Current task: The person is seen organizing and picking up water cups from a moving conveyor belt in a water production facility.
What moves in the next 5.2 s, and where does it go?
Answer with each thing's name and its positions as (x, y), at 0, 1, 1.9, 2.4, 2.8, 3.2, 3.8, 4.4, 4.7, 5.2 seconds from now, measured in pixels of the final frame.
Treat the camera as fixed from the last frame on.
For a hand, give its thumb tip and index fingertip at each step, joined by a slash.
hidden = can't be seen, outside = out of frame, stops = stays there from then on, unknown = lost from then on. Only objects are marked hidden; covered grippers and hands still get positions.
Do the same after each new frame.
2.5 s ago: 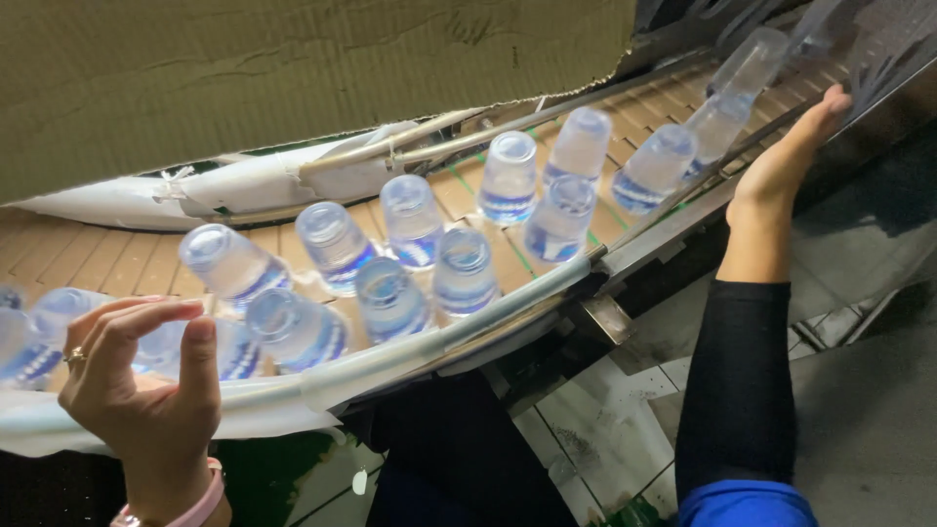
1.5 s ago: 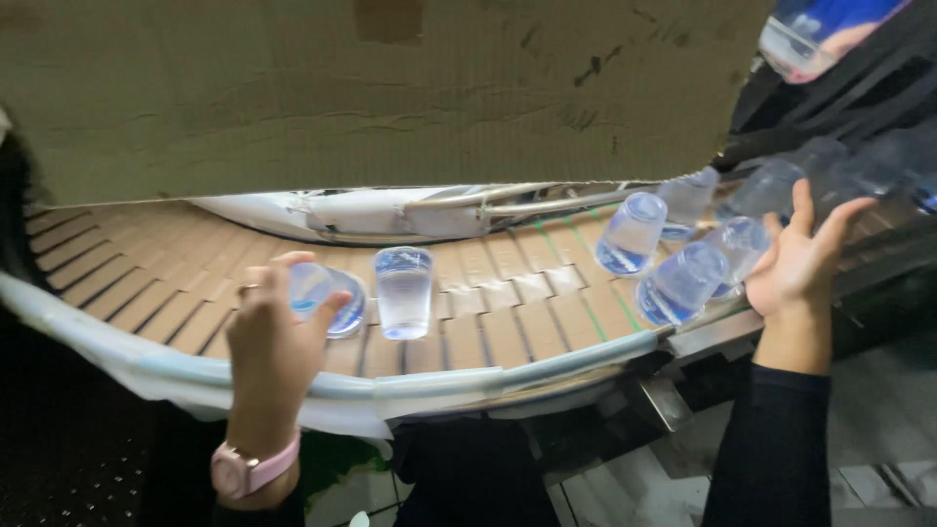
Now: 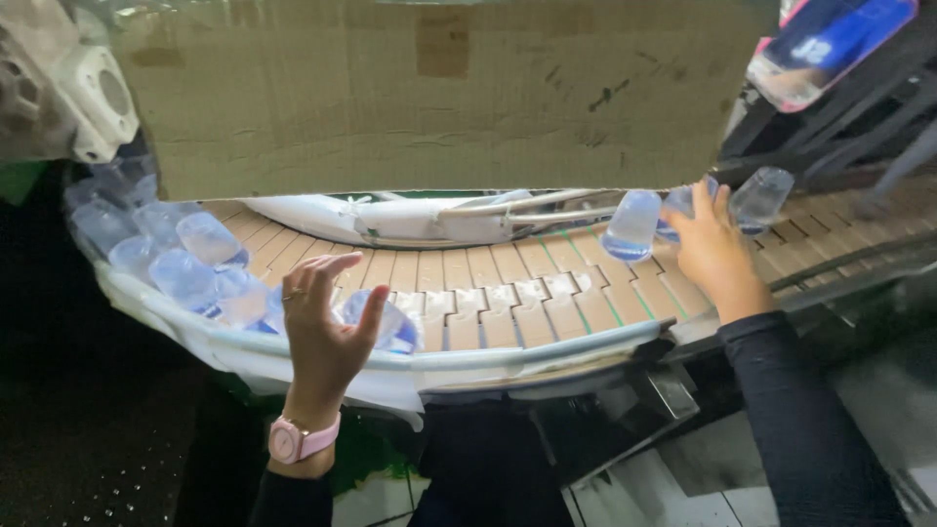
clear plastic water cup: hidden hidden (451, 340) (454, 319) (562, 272) (627, 277) (681, 214) (681, 214) hidden hidden
left hand: (387, 290)/(359, 260) (475, 292)/(449, 269) (487, 327)/(445, 316) (466, 322)/(435, 262) (459, 321)/(449, 286) (418, 299)/(403, 270) (498, 302)/(491, 189) (578, 274)/(573, 215) (591, 273)/(581, 222) (556, 317)/(563, 243)
right hand: (675, 245)/(665, 221) (822, 236)/(743, 257) (831, 245)/(781, 214) (742, 225)/(721, 218) (667, 241)/(686, 212) (619, 280)/(633, 250) (692, 224)/(693, 224) (715, 241)/(737, 241) (812, 219)/(810, 224) (874, 235)/(851, 224)

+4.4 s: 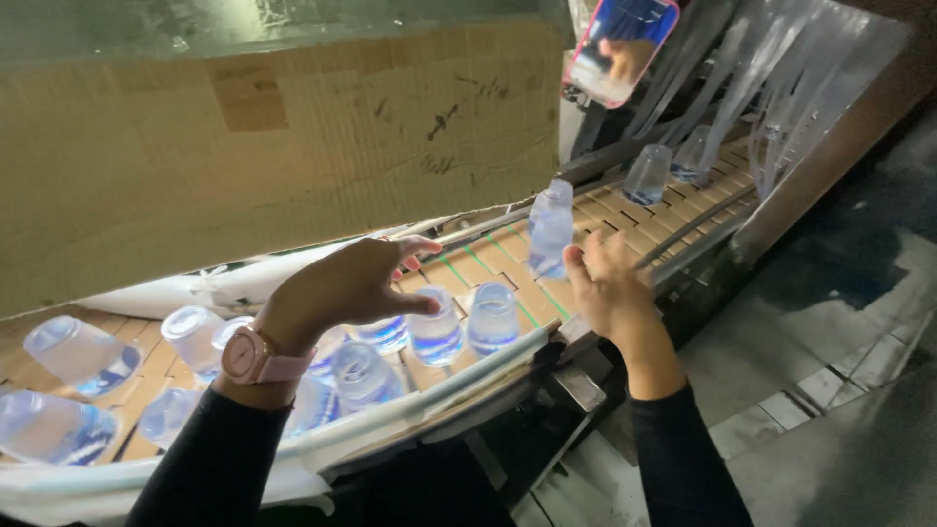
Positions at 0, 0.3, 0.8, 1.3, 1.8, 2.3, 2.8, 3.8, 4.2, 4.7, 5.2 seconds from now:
clear plastic water cup: hidden hidden (378, 371) (479, 298) (461, 317) (411, 270) (411, 270) hidden hidden hidden hidden
clear plastic water cup: hidden hidden hidden (546, 268) (509, 263) (569, 208) hidden hidden hidden hidden hidden
clear plastic water cup: hidden hidden hidden hidden hidden hidden hidden hidden (248, 384) (270, 354) (371, 277)
left hand: (441, 309)/(431, 248) (454, 305)/(442, 252) (436, 355)/(434, 274) (466, 288)/(484, 269) (454, 345)/(459, 289) (336, 344)/(278, 298) (363, 372)/(285, 290) (259, 356)/(236, 347) (323, 389)/(263, 336) (287, 370)/(247, 318) (309, 371)/(268, 320)
right hand: (566, 245)/(591, 237) (637, 208)/(645, 209) (690, 211)/(678, 201) (659, 214)/(630, 186) (516, 283)/(532, 274) (536, 245)/(539, 231) (544, 242)/(545, 236) (554, 240)/(534, 289) (693, 207)/(681, 192) (644, 230)/(624, 200) (628, 203)/(637, 204)

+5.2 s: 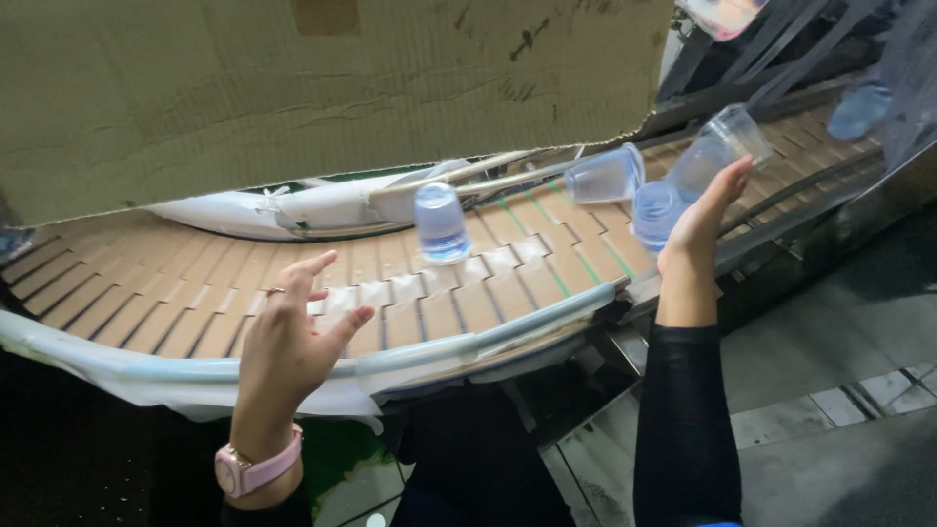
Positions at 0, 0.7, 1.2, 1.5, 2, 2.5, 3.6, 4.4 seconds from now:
clear plastic water cup: (605, 176) (587, 206) (531, 234) (531, 234) hidden hidden hidden hidden
clear plastic water cup: hidden hidden hidden hidden hidden hidden (612, 217) (673, 177)
left hand: (373, 312)/(334, 255) (243, 309)/(158, 290) (400, 303)/(331, 220) (323, 277)/(237, 234) (306, 283)/(256, 256) (344, 292)/(293, 263) (363, 312)/(328, 261) (199, 332)/(167, 314)
right hand: (746, 162)/(748, 164) (588, 231)/(618, 218) (608, 210)/(604, 191) (661, 172)/(645, 194) (810, 166)/(753, 175) (860, 189)/(822, 158) (594, 231)/(624, 203) (596, 226)/(655, 165)

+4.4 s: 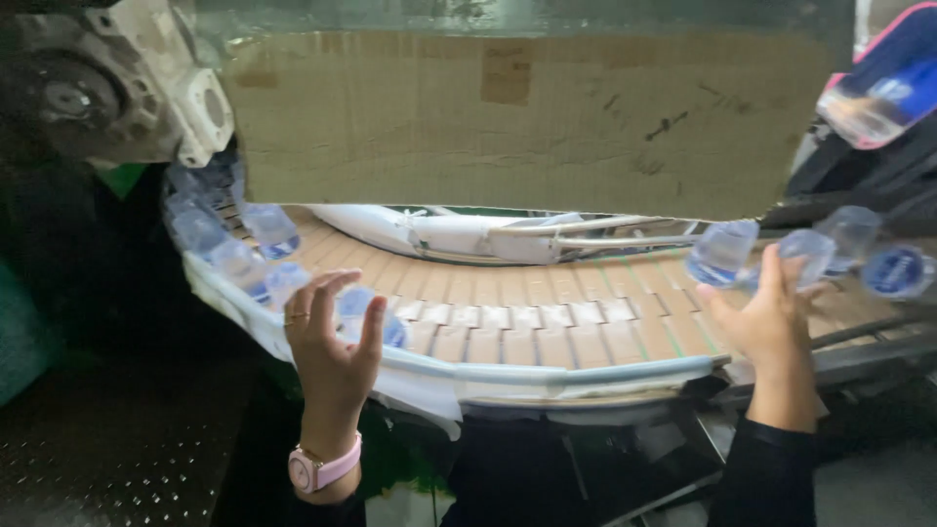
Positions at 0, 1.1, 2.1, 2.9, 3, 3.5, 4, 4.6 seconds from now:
clear plastic water cup: hidden hidden (494, 283) (489, 256) (489, 256) (489, 256) (489, 256) hidden
clear plastic water cup: hidden hidden (736, 290) (690, 261) (679, 249) hidden hidden hidden
left hand: (379, 297)/(360, 279) (479, 289)/(457, 237) (463, 313)/(452, 265) (471, 321)/(450, 256) (467, 314)/(446, 262) (356, 297)/(323, 278) (439, 284)/(408, 245) (447, 280)/(428, 267)
right hand: (705, 292)/(776, 247) (828, 288)/(773, 295) (914, 299)/(851, 252) (679, 300)/(711, 262) (682, 304)/(665, 278) (703, 284)/(712, 266) (736, 281)/(735, 272) (768, 284)/(721, 293)

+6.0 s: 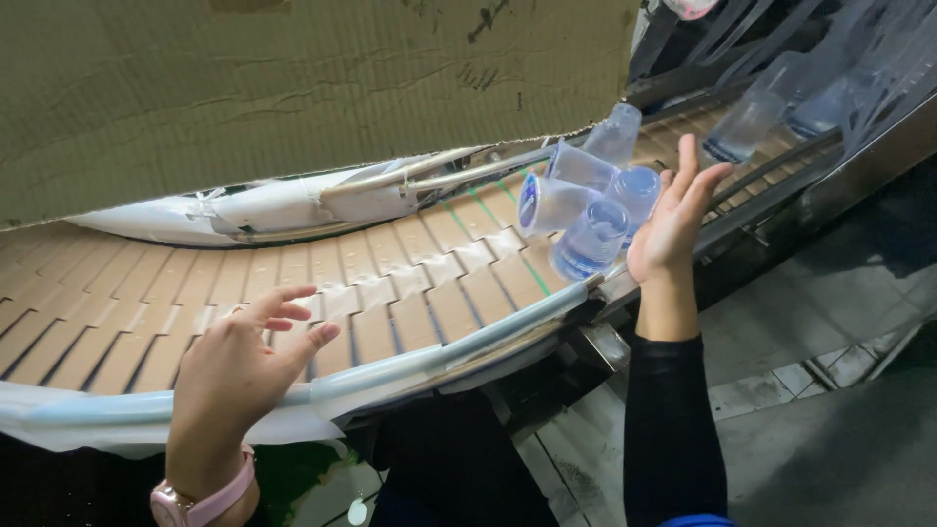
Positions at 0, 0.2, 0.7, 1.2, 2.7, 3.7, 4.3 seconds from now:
clear plastic water cup: hidden hidden hidden hidden hidden (393, 267) (521, 180)
left hand: (333, 326)/(316, 293) (332, 324)/(311, 289) (332, 331)/(304, 295) (96, 336)/(69, 315) (485, 257)/(477, 178) (425, 250)/(395, 214) (255, 327)/(292, 260)
right hand: (728, 177)/(692, 133) (669, 184)/(618, 161) (561, 210)/(572, 164) (560, 214)/(556, 183) (824, 146)/(754, 126) (709, 141)/(655, 123) (553, 220)/(568, 178)

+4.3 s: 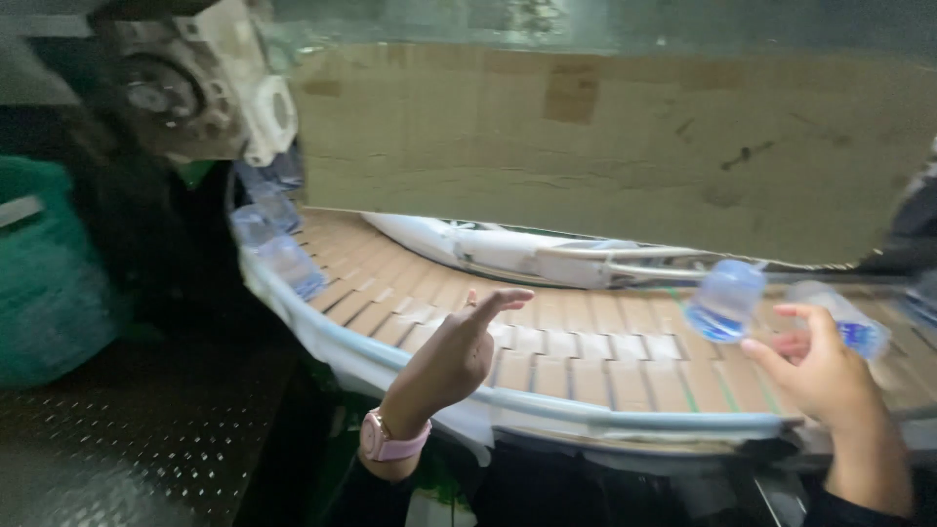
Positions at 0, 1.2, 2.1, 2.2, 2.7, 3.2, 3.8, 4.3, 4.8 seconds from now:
clear plastic water cup: hidden hidden (488, 326) (488, 326) (492, 336) (452, 287) (655, 294) (655, 294) hidden
clear plastic water cup: hidden hidden hidden hidden (794, 314) (749, 328) (860, 307) (860, 307) hidden
clear plastic water cup: hidden hidden (547, 284) (547, 284) (547, 284) (547, 284) (715, 305) (927, 311) hidden
left hand: (481, 337)/(526, 298) (416, 307)/(448, 262) (520, 374)/(500, 314) (522, 367)/(510, 310) (481, 357)/(501, 328) (501, 352)/(472, 306) (475, 325)/(455, 283) (471, 325)/(442, 276) (455, 313)/(433, 277)
right hand: (752, 350)/(781, 315) (745, 370)/(713, 368) outside outside (919, 306)/(848, 279) (752, 344)/(741, 328) (714, 309)/(727, 280) (843, 335)/(852, 309) (904, 350)/(792, 364)

